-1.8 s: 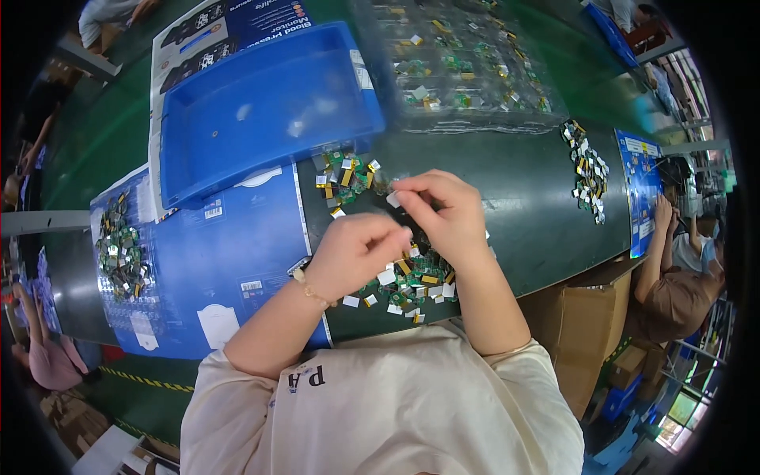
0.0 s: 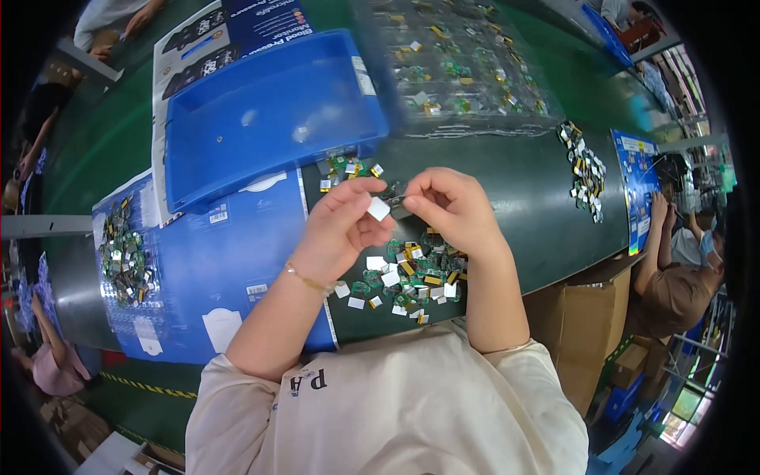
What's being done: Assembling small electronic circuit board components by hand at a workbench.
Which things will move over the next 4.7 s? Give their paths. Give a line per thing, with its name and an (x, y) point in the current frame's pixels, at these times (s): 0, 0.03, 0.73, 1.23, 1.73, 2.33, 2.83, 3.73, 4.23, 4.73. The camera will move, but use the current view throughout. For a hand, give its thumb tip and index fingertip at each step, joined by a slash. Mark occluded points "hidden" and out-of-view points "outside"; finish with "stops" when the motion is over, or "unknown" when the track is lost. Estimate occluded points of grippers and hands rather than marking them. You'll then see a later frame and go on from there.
small green circuit board with white display: (387, 201) (388, 202) (401, 205) (404, 212) (398, 205) (394, 200) (394, 198) (392, 193) (384, 194) (381, 185)
left hand: (363, 198)/(381, 188) (360, 200)/(379, 191) (378, 211)/(389, 189) (381, 214)/(391, 203) (370, 204)/(385, 200) (367, 198)/(385, 194) (369, 196)/(387, 194) (378, 206)/(379, 202) (372, 198)/(381, 193) (364, 194)/(371, 183)
right hand: (411, 197)/(415, 194) (411, 199)/(415, 196) (412, 197)/(411, 197) (405, 214)/(416, 208) (397, 211)/(408, 208) (396, 205)/(402, 203) (395, 204)/(405, 201) (392, 202)/(406, 198) (392, 201)/(397, 185) (399, 194)/(406, 188)

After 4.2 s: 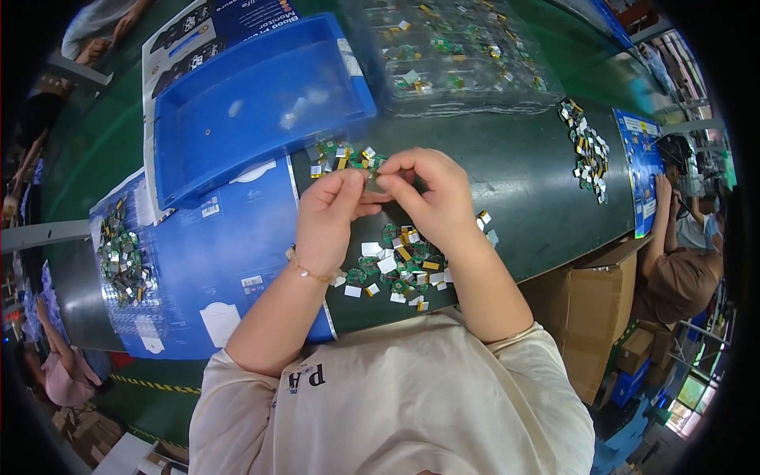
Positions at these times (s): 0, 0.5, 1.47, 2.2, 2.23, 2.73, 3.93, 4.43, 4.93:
small green circuit board with white display: (373, 175) (370, 165) (354, 165) hidden hidden hidden hidden hidden hidden
small green circuit board with white display: hidden hidden hidden hidden hidden (375, 253) (378, 173) (368, 167) (369, 169)
left hand: (362, 180)/(372, 175) (354, 177)/(362, 165) (342, 169)/(348, 157) (338, 170)/(333, 164) (338, 170)/(333, 164) (340, 168)/(348, 153) (374, 186)/(376, 171) (361, 175)/(362, 156) (360, 173)/(361, 155)
right hand: (383, 182)/(387, 165) (390, 174)/(397, 168) (400, 173)/(406, 166) (406, 162)/(412, 142) (408, 159)/(415, 140) (382, 253)/(383, 238) (391, 174)/(385, 160) (388, 125)/(393, 119) (375, 103)/(366, 81)

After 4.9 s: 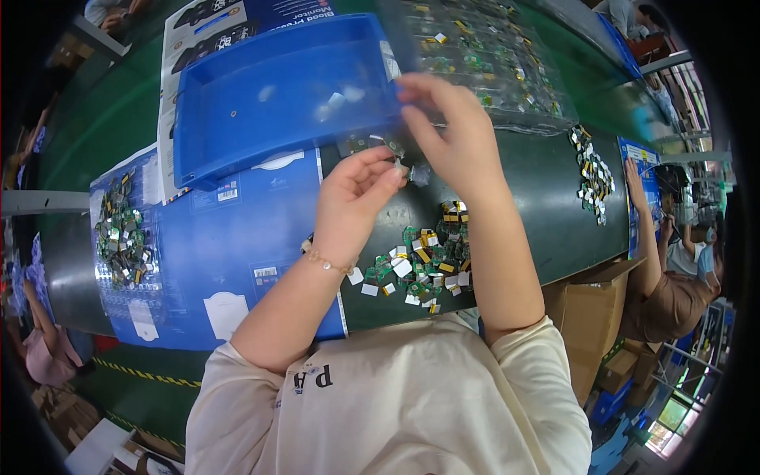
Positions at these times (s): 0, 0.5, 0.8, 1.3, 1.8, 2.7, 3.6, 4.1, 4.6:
small green circuit board with white display: (400, 170) (429, 182) (414, 204) (407, 201) (411, 182) (407, 179) (405, 179) (402, 174) (398, 163)
left hand: (393, 172)/(393, 155) (408, 188)/(413, 178) (407, 205)/(400, 201) (392, 197)/(400, 186) (385, 182)/(403, 177) unknown
right hand: (418, 107)/(412, 85) (439, 178)/(437, 177) (422, 212)/(428, 205) (414, 206)/(429, 201) (412, 185)/(424, 186) (408, 186)/(420, 182) (408, 185)/(428, 178) (409, 186)/(420, 165) (415, 181)/(427, 173)

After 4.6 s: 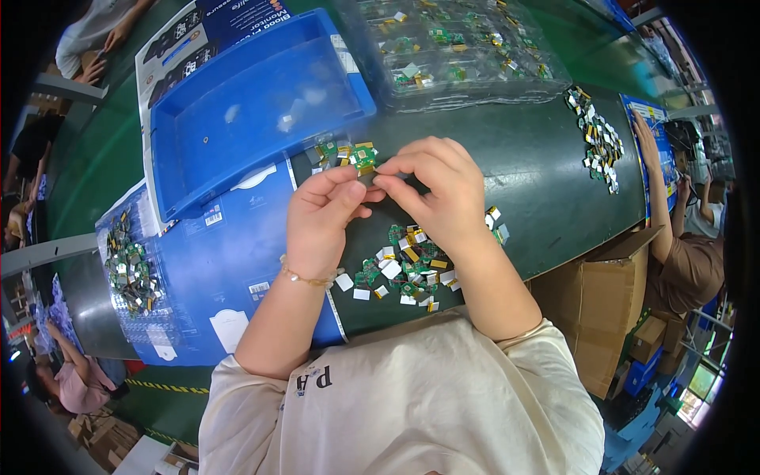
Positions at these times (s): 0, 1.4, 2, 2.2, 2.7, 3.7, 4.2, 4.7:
small green circuit board with white display: (365, 164) (329, 149) (343, 147) hidden hidden hidden hidden hidden
small green circuit board with white display: (354, 280) (354, 280) (354, 280) (347, 280) (357, 270) (350, 173) (334, 155) (350, 189)
left hand: (352, 184)/(357, 170) (325, 162)/(339, 149) (331, 158)/(349, 159) (324, 158)/(341, 159) (294, 160)/(318, 174) (341, 175)/(347, 161) (322, 158)/(328, 144) (311, 176)/(339, 167)
right hand: (386, 180)/(396, 170) (403, 170)/(408, 156) (388, 205)/(395, 200) (362, 286)/(354, 267) (378, 282)/(363, 256) (363, 187)/(363, 175) (345, 103)/(341, 92) (382, 181)/(353, 161)

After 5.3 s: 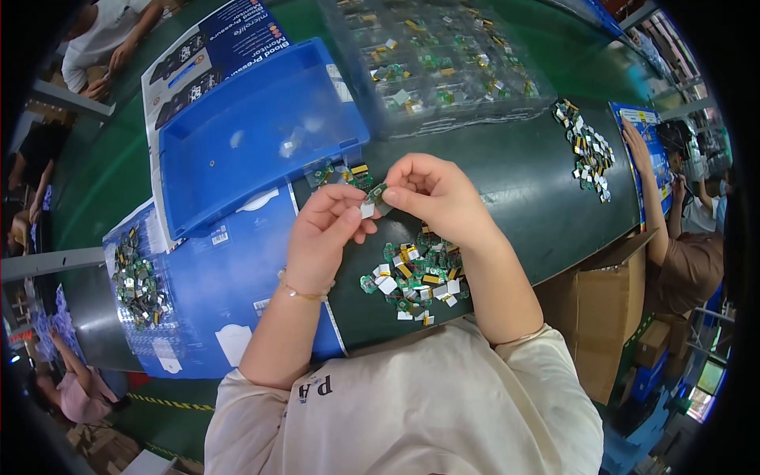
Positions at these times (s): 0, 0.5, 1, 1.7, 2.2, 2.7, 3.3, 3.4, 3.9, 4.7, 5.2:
small green circuit board with white display: (374, 202) (383, 219) (372, 203) (368, 204) (366, 201) (367, 192) (361, 183) (361, 184) (365, 188) (350, 184) (350, 187)
left hand: (353, 209)/(361, 197) (363, 214)/(372, 204) (347, 201)/(365, 199) (343, 200)/(363, 194) (342, 199)/(360, 192) (360, 209)/(363, 205) (345, 197)/(357, 186) (345, 197)/(357, 187) (354, 200)/(359, 190) (340, 195)/(348, 180) (342, 198)/(350, 184)
right hand: (384, 195)/(389, 187) (389, 217)/(398, 215) (375, 208)/(394, 209) (374, 207)/(398, 205) (371, 207)/(396, 203) (372, 205)/(381, 190) (376, 193)/(384, 184) (378, 193)/(386, 183) (379, 192)/(384, 186) (372, 200)/(367, 185) (374, 203)/(368, 190)

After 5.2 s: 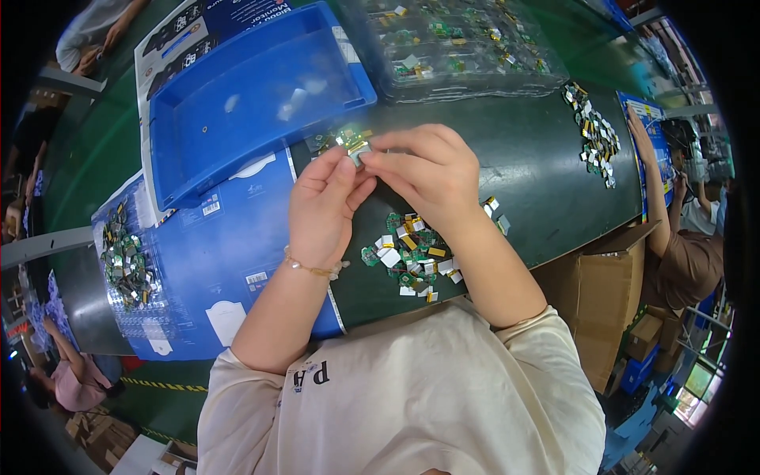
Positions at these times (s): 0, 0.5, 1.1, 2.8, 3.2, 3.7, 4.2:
small green circuit board with white display: hidden hidden hidden (412, 200) (361, 145) (347, 147) (353, 156)
left hand: (345, 163)/(354, 148) (346, 158)/(351, 144) (344, 157)/(346, 155) (385, 173)/(402, 164) (365, 164)/(363, 159) (331, 151)/(334, 153) (340, 158)/(354, 162)
right hand: (380, 169)/(375, 153) (395, 149)/(399, 144) (432, 144)/(433, 116) (425, 200)/(422, 189) (375, 147)/(377, 130) (377, 150)/(374, 138) (364, 167)/(359, 146)

